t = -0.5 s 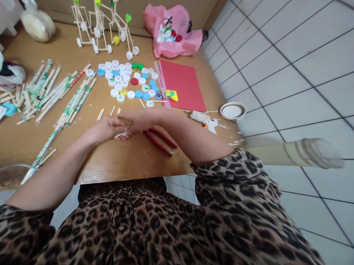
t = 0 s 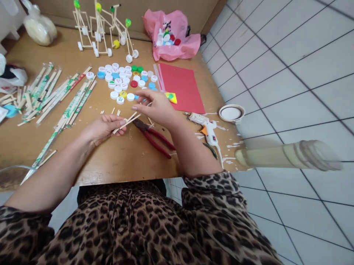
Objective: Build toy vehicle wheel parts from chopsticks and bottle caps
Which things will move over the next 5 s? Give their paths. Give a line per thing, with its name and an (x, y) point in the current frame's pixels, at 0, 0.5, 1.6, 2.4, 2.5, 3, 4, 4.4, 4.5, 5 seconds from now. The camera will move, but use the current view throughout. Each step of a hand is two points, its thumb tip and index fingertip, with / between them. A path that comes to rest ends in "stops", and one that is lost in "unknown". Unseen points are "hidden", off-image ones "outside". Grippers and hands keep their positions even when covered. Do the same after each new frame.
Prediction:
pair of short chopstick pieces: (118, 129) (118, 124) (119, 123) (123, 124) (123, 123) (121, 125) (106, 107) (109, 110) (113, 113) (126, 125)
cut wooden chopstick piece: (131, 118) (129, 111) (125, 112) (127, 115) (127, 115) (131, 120) (120, 135) stops
cut wooden chopstick piece: (133, 119) (131, 112) (126, 113) (128, 116) (128, 116) (132, 122) (120, 138) (123, 141) stops
left hand: (131, 122)/(126, 123) (130, 117)/(126, 117) (130, 117)/(126, 117) (131, 118)/(129, 118) (133, 119)/(128, 119) (129, 126)/(127, 122) (111, 103)/(110, 102) (115, 105)/(113, 105) (121, 110)/(118, 109) (133, 124)/(130, 123)
right hand: (130, 106)/(130, 94) (120, 100)/(128, 113) (120, 122)/(123, 94) (117, 130)/(118, 97) (116, 131)/(119, 98) (129, 112)/(134, 114) (133, 133)/(129, 138) (126, 133)/(123, 127) (121, 132)/(119, 115) (114, 133)/(115, 115)

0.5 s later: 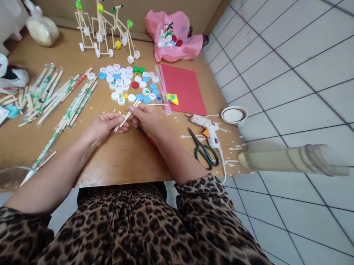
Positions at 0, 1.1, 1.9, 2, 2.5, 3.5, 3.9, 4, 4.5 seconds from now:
pair of short chopstick pieces: (119, 126) (120, 125) (124, 125) (124, 125) (121, 127) (106, 108) (110, 111) (114, 114) (126, 127)
cut wooden chopstick piece: (129, 113) (126, 114) (127, 117) (127, 116) (131, 122) (120, 137) stops
cut wooden chopstick piece: (131, 113) (127, 114) (128, 118) (128, 117) (132, 124) (120, 140) (123, 143) stops
left hand: (130, 119)/(127, 119) (130, 119)/(126, 119) (132, 120)/(130, 120) (133, 121)/(129, 121) (130, 128)/(128, 124) (112, 104)/(110, 103) (115, 107)/(113, 106) (122, 111)/(118, 110) (134, 126)/(131, 125)
right hand: (120, 101)/(129, 114) (120, 124)/(123, 96) (117, 132)/(118, 98) (117, 133)/(120, 99) (130, 113)/(134, 116) (134, 135)/(130, 139) (127, 135)/(124, 128) (122, 134)/(120, 116) (114, 135)/(115, 116)

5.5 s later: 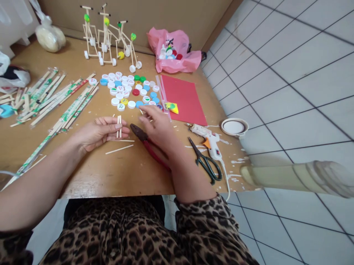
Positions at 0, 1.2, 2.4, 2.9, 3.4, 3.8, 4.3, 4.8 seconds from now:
wooden chopstick length: (142, 113) (130, 114) (128, 123) (127, 123) (121, 117) stops
left hand: (126, 127)/(126, 125) (129, 125)/(126, 126) (132, 133)/(130, 130) (131, 132)/(128, 131) (126, 123)/(127, 122) (127, 123)/(127, 124) stops
right hand: (138, 117)/(133, 109) (119, 115)/(127, 111) (124, 118)/(125, 107) (122, 120)/(121, 106) (116, 133)/(116, 103) (116, 132)/(118, 105) (116, 130)/(118, 107) (117, 135)/(117, 105)

